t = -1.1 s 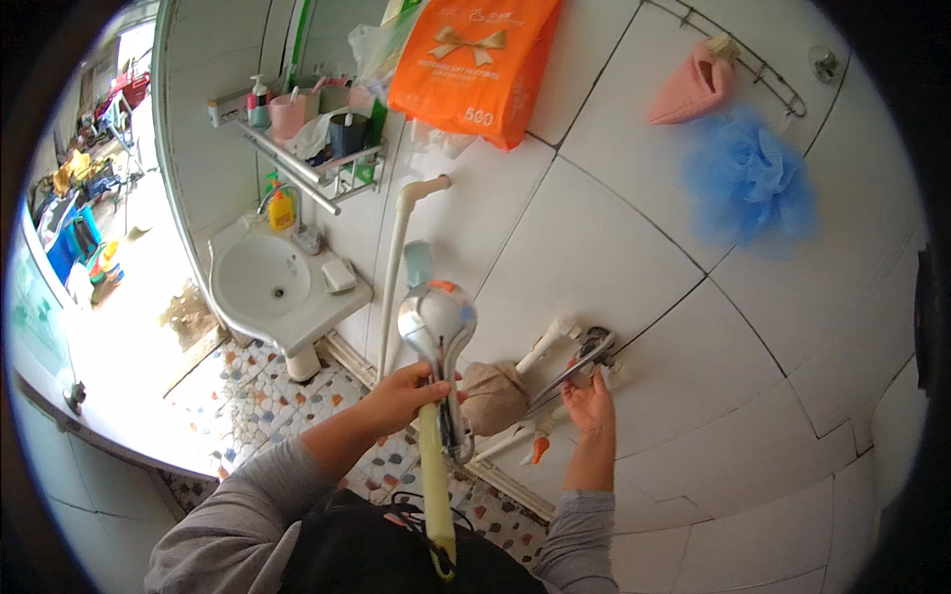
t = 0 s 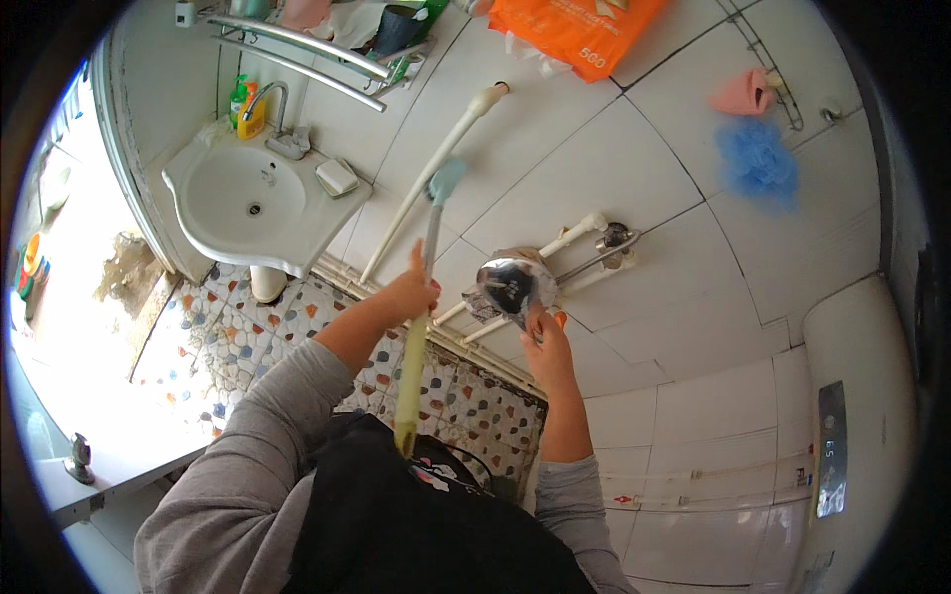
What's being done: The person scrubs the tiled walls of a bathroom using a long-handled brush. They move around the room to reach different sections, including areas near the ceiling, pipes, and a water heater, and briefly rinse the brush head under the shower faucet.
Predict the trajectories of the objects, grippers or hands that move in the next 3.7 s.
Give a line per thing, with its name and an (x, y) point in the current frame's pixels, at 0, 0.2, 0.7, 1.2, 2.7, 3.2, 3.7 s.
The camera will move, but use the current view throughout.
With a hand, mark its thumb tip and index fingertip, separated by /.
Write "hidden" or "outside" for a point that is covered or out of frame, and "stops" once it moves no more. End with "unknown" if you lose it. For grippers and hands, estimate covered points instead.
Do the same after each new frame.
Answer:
chrome handheld shower head: (516, 288) (498, 302) (502, 329) (511, 277) (465, 237) (428, 196) (397, 229)
long-handled blue and yellow scrub brush: (422, 301) (394, 303) (395, 305) (446, 263) (479, 275) (455, 353) (473, 417)
left hand: (440, 292)/(428, 254) (411, 285)/(411, 280) (411, 308)/(403, 270) (446, 274)/(450, 258) (497, 288)/(492, 289) (444, 247)/(442, 246) (393, 270)/(382, 257)
right hand: (523, 335)/(531, 330) (518, 336)/(522, 325) (528, 354)/(532, 340) (532, 322)/(537, 315) (442, 375)/(445, 352) (446, 422)/(456, 397) (463, 458)/(465, 449)

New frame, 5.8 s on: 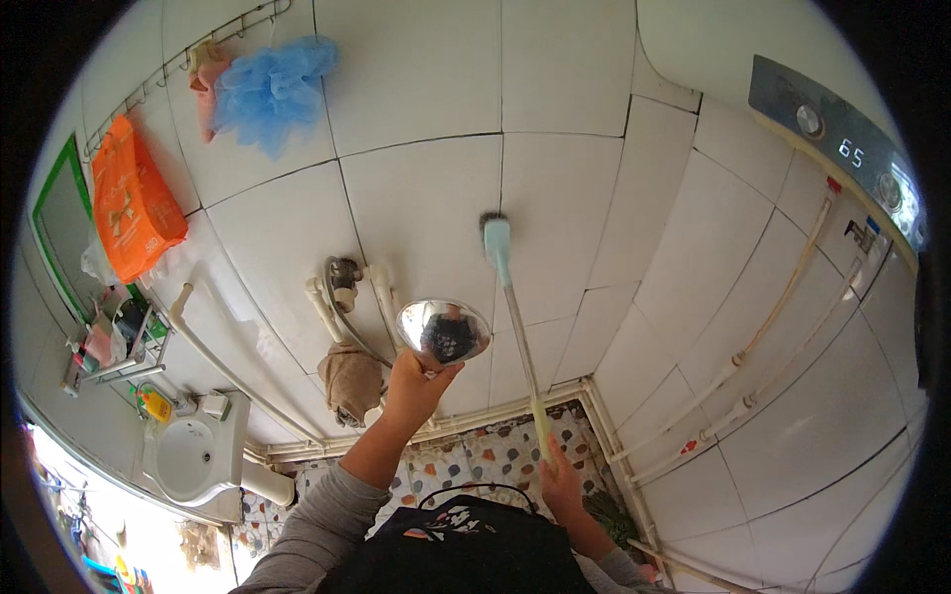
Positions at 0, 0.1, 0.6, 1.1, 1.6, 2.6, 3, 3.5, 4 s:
chrome handheld shower head: (443, 333) (450, 329) (421, 329) (473, 310) (447, 337) (559, 290) (563, 280) (548, 306) (556, 361)
long-handled blue and yellow scrub brush: (525, 353) (534, 353) (538, 358) (571, 409) (508, 417) (580, 340) (605, 289) (647, 344) (687, 396)
left hand: (459, 367)/(437, 371) (461, 364)/(436, 370) (443, 367)/(430, 365) (485, 356)/(471, 357) (455, 378)/(442, 381) (561, 326)/(549, 321) (569, 317)/(568, 308) (556, 341)/(552, 335) (553, 393)/(560, 375)
right hand: (543, 464)/(554, 434) (548, 461)/(559, 432) (549, 449)/(561, 421) (574, 474)/(577, 456) (530, 439)/(519, 446) (575, 426)/(587, 398) (585, 387)/(606, 357) (625, 407)/(645, 386) (656, 465)/(675, 442)

